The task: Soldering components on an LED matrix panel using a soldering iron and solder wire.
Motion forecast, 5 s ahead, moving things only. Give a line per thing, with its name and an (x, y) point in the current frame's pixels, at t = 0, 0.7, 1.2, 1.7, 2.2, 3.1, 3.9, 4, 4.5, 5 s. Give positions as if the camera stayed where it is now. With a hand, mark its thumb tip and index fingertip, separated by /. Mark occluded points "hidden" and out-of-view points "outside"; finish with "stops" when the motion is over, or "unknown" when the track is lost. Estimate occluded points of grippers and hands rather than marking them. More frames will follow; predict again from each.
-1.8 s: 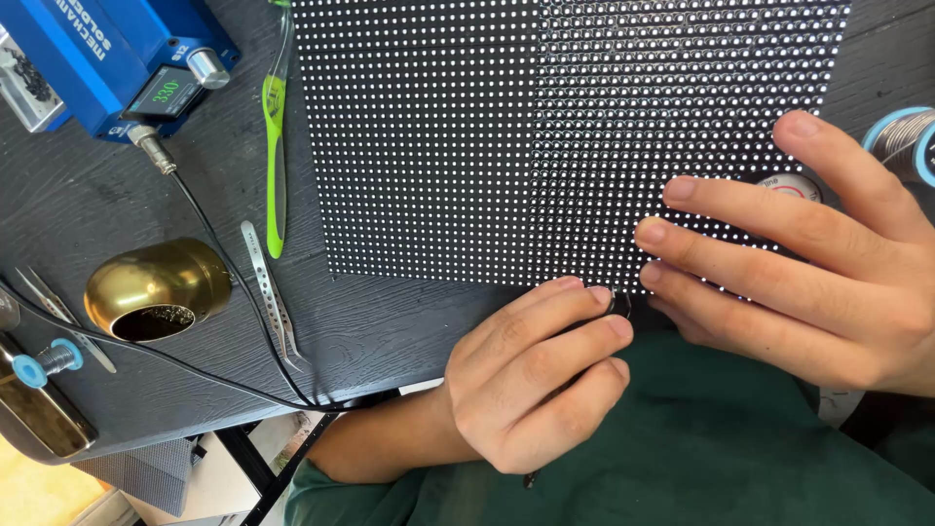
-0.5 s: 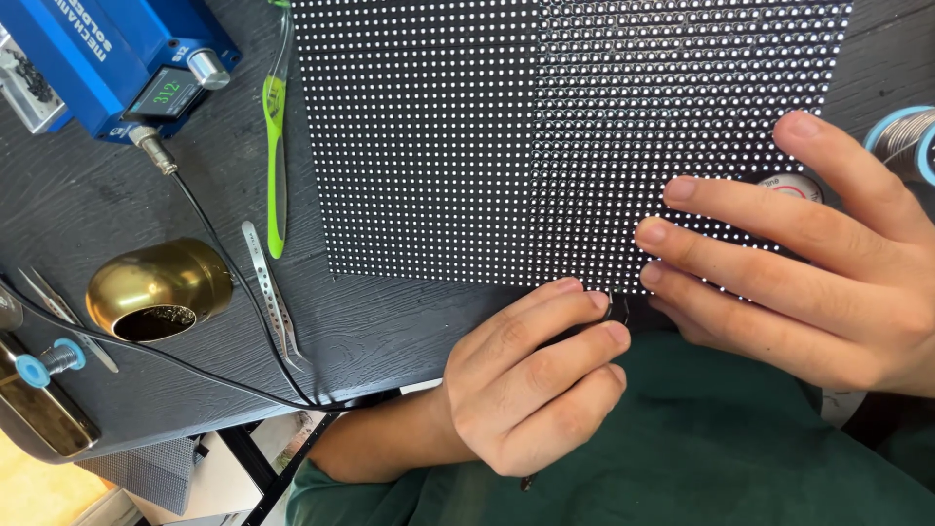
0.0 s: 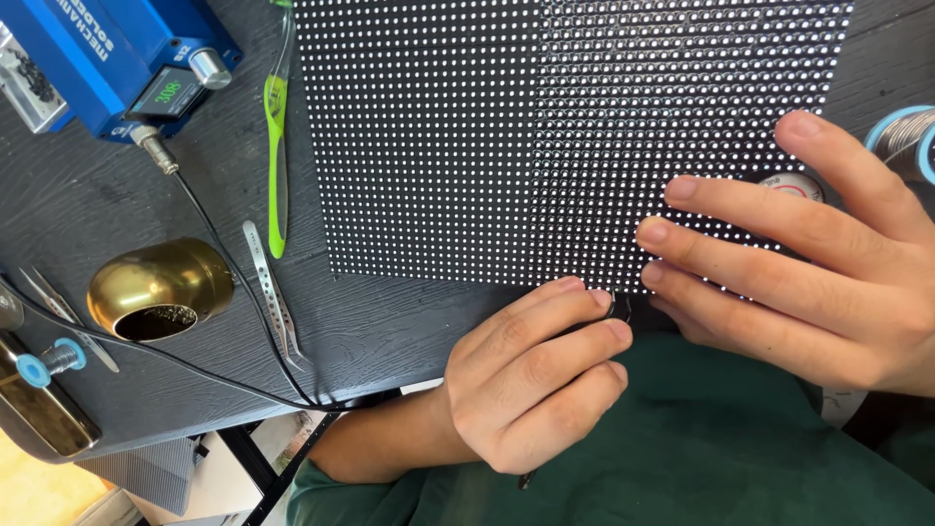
black curved tweezers: (581, 367) (580, 370) (584, 374) (591, 384) (518, 466) (614, 367) outside outside outside outside
yellow flux jar: hidden hidden hidden hidden outside hidden (864, 378) (753, 379) (662, 372) (660, 370)
left hand: (614, 354)/(614, 368) (616, 350)/(615, 364) (613, 354)/(614, 369) (620, 362)/(626, 375) (566, 419)/(567, 422) (631, 397)/(580, 387) outside unknown
right hand: (664, 296)/(650, 267) (664, 298)/(651, 268) (665, 302)/(656, 272) (676, 311)/(667, 276) (670, 342)/(665, 304) unknown

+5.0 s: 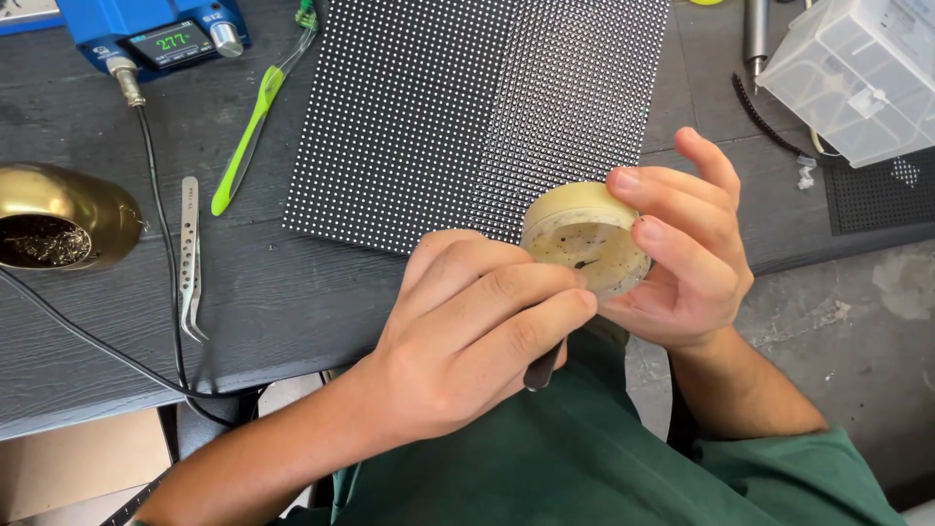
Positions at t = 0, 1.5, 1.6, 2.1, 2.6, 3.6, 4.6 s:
black curved tweezers: (552, 339) (483, 382) (448, 395) (484, 332) (496, 321) (493, 329) (513, 317)
yellow flux jar: (586, 241) (584, 237) (588, 206) (578, 143) stops
left hand: (572, 309)/(582, 300) (543, 337)/(542, 331) (491, 364)/(494, 356) (506, 322)/(496, 319) (512, 305)/(507, 309) (509, 310)/(503, 318) (532, 307)/(522, 306)
right hand: (577, 295)/(641, 236) (557, 295)/(646, 212) (543, 259)/(647, 165) (549, 189)/(599, 91) (561, 328)/(603, 319) (617, 296)/(655, 306) (630, 250)/(638, 217)

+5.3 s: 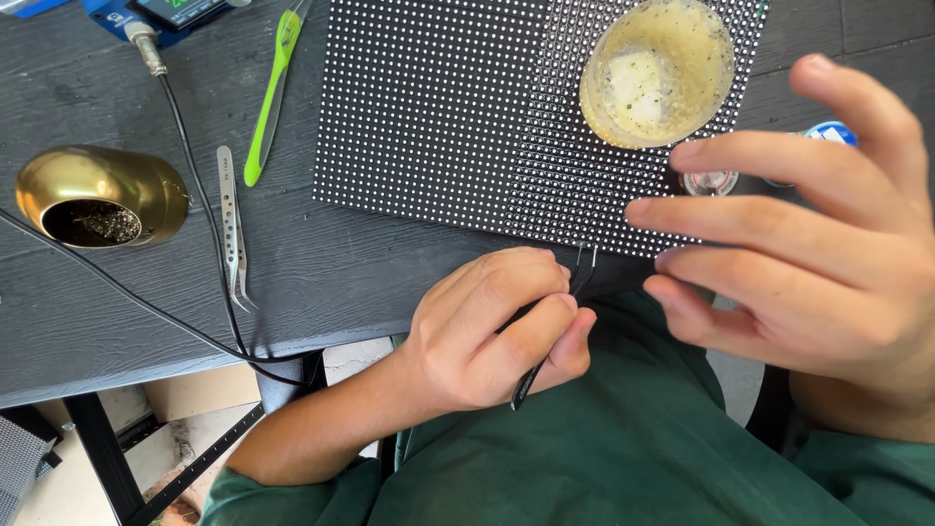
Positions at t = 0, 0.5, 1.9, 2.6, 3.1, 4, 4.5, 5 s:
black curved tweezers: (552, 329) (557, 325) (557, 329) (553, 352) (532, 374) hidden hidden hidden
yellow and blue soldering iron: hidden hidden hidden hidden hidden outside outside (166, 190)
left hand: (582, 313)/(566, 306) (588, 312)/(572, 304) (579, 316)/(560, 312) (559, 339)/(550, 334) (556, 361)/(546, 343) unknown
right hand: (656, 277)/(672, 250) (648, 275)/(673, 263) (604, 317)/(642, 294) (603, 310)/(650, 286) (749, 298)/(809, 264) unknown

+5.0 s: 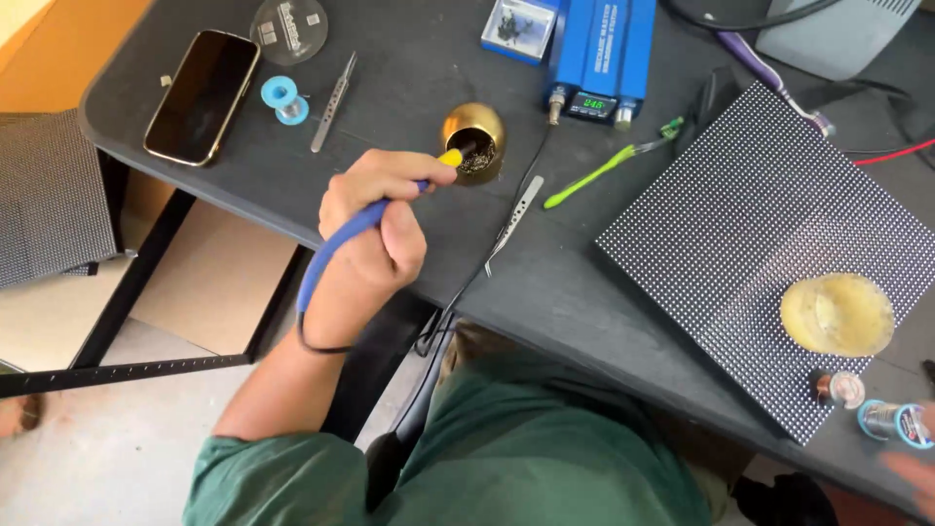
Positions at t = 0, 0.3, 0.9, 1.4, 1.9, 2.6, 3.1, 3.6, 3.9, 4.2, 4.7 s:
yellow and blue soldering iron: (443, 164) (447, 169) (457, 174) (490, 223) (483, 312) (483, 188) (345, 216) (439, 321) (567, 335) (591, 384) (555, 375)
small light blue spool of thin wire: (285, 101) (285, 101) (285, 101) (285, 101) (251, 82) (687, 139) (539, 114) (441, 96) stops
labelled blue spool of solder wire: (897, 424) (897, 424) (897, 424) (897, 424) (897, 424) (897, 424) (897, 424) (897, 424) (897, 424) (889, 444) (774, 472)
left hand: (395, 195)/(409, 192) (417, 184)/(430, 186) (406, 171)/(417, 175) (357, 270)/(382, 266) (295, 386)/(319, 339) (608, 308)/(621, 300) (588, 374)/(617, 341) (567, 352)/(579, 341) (742, 421)/(766, 401) (770, 422)/(797, 407) (736, 349)/(733, 339)
right hand: (887, 464)/(901, 413) (637, 293)/(646, 237) (518, 112)/(463, 114) (412, 78)/(416, 78) (245, 100)/(236, 64) (708, 161)/(709, 129) (460, 78)/(442, 57) outside outside outside (807, 459)/(882, 463)

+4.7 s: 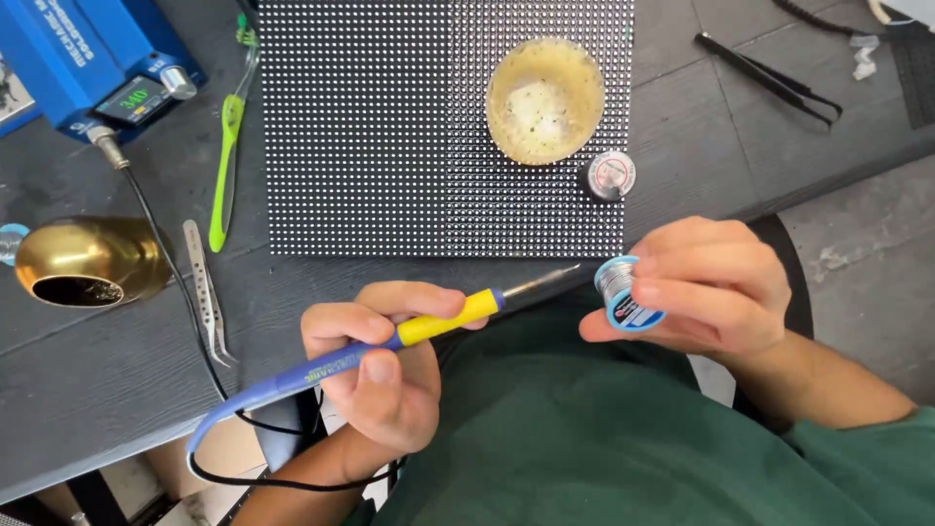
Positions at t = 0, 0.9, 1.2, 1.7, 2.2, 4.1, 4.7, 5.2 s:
black curved tweezers: (768, 77) (768, 77) (768, 77) (768, 77) (768, 77) hidden (582, 264) (590, 252)
yellow and blue soldering iron: (446, 317) (463, 321) (465, 324) (466, 324) (469, 323) (431, 347) (412, 333) (422, 321)
labelled blue spool of solder wire: (628, 294) (609, 311) (608, 314) (606, 313) (606, 312) (699, 155) stops
left hand: (377, 350)/(379, 330) (400, 337)/(395, 326) (403, 338)/(398, 327) (402, 337)/(397, 326) (402, 335)/(397, 323) (409, 474)/(399, 423) (389, 413)/(393, 406) (399, 393)/(422, 374)
right hand: (589, 325)/(642, 288) (570, 329)/(635, 310) stops

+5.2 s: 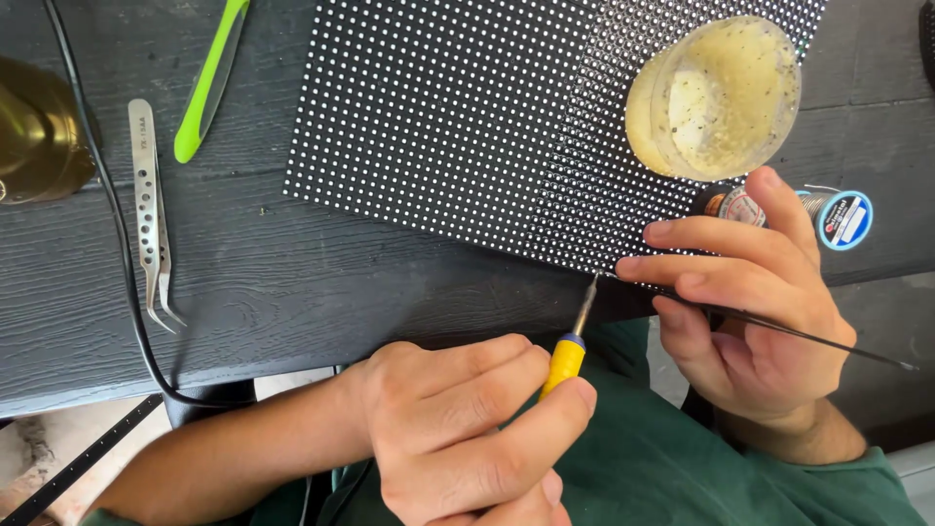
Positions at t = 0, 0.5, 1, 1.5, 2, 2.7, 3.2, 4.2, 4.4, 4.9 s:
black curved tweezers: (774, 324) (763, 332) (765, 330) (762, 332) (760, 333) (761, 338) (764, 343) (763, 346) stops
yellow and blue soldering iron: (561, 373) (567, 367) (573, 374) (584, 379) (590, 388) (594, 399) (595, 402) (595, 412) (595, 409) (593, 416)
left hand: (543, 488)/(543, 443) (552, 484)/(539, 446) (574, 515)/(545, 466) outside/(543, 481) outside/(539, 500) outside/(529, 509) outside/(538, 510) outside/(542, 523) outside/(545, 522) outside
right hand: (676, 289)/(692, 287) (670, 295)/(686, 294) (671, 294)/(687, 288) (669, 289)/(684, 290) (667, 289)/(679, 286) (668, 292)/(677, 293) (671, 298)/(684, 301) (670, 298)/(677, 302) (665, 299)/(670, 298) (664, 297)/(664, 297)

